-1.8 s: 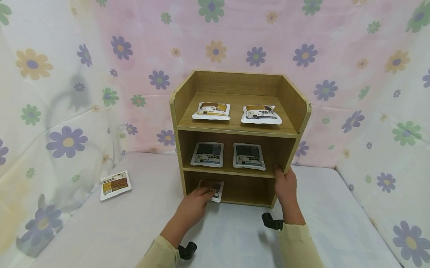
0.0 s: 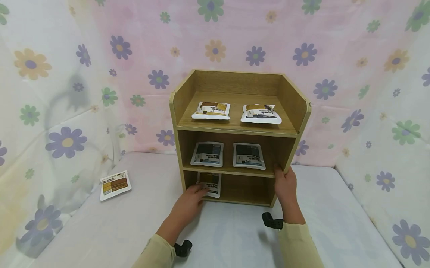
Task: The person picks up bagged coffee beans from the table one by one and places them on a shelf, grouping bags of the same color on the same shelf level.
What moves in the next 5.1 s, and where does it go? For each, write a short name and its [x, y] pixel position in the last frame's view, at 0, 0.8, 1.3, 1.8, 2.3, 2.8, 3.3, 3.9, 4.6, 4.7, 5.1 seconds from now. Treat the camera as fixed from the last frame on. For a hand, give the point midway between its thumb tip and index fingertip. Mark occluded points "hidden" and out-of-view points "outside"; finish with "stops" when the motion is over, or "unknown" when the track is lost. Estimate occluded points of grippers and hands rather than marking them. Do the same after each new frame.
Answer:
left hand: [201, 195] [182, 199] [167, 197] [152, 193] [141, 189] [133, 188] [126, 188] [123, 188] [118, 186] stops

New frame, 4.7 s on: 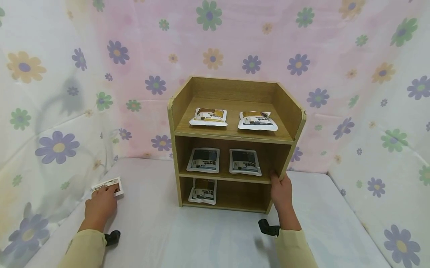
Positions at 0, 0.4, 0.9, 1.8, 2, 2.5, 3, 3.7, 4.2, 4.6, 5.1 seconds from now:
white and brown coffee bag: [107, 189] [110, 190] [119, 188] [134, 195] [137, 195] [149, 198] [156, 200] [185, 199] [201, 198] [213, 197] [227, 199]
left hand: [110, 193] [111, 191] [113, 188] [126, 189] [129, 189] [140, 192] [149, 193] [174, 194] [191, 194] [204, 193] [219, 194]

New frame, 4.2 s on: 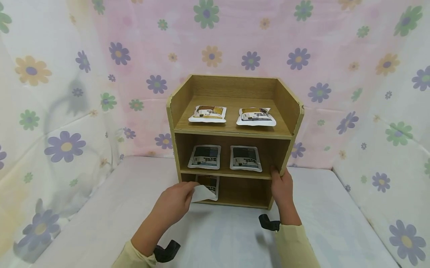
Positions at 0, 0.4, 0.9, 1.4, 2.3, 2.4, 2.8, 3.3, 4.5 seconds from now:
white and brown coffee bag: [200, 194] [213, 193] [226, 195] [235, 196] [241, 196] [241, 196] [241, 194] [240, 191] [239, 190]
left hand: [192, 190] [204, 189] [220, 190] [231, 192] [239, 197] [240, 198] [241, 202] [239, 201] [224, 198]

